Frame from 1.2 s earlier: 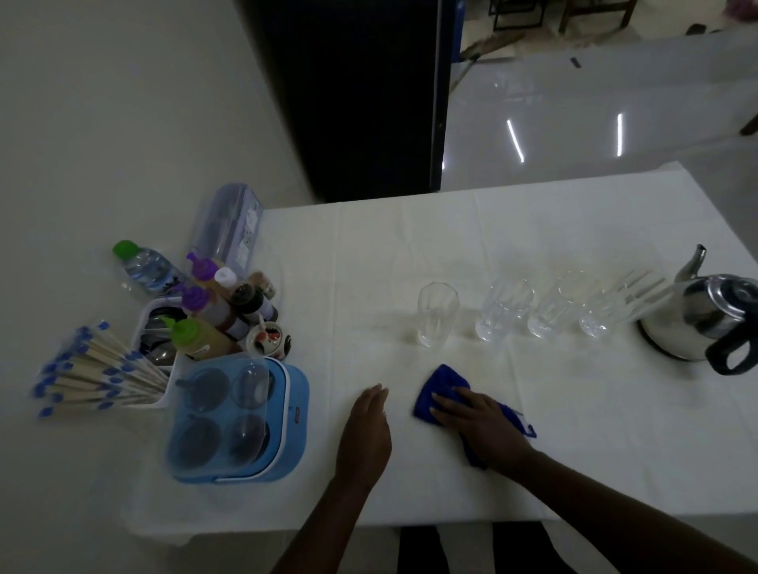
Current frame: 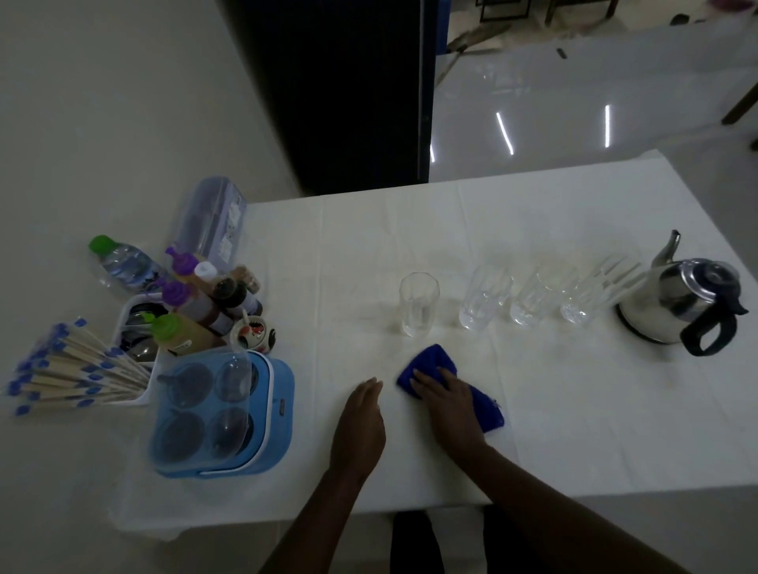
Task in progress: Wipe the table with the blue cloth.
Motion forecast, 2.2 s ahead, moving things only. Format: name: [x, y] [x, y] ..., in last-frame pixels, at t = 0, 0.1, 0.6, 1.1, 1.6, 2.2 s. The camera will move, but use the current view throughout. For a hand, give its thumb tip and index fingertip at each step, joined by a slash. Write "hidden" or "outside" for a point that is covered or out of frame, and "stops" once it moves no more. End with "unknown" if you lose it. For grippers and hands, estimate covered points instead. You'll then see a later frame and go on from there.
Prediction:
blue cloth: [448, 386] [438, 403] [470, 399] [512, 398] [541, 397] [651, 376]
left hand: [376, 408]/[379, 382] [382, 408]/[385, 382] [392, 403]/[394, 380] [462, 390]/[462, 365] [491, 380]/[489, 357] [577, 380]/[574, 356]
right hand: [431, 414]/[411, 379] [432, 440]/[406, 404] [468, 429]/[444, 389] [515, 437]/[501, 399] [534, 430]/[513, 391] [645, 398]/[640, 363]

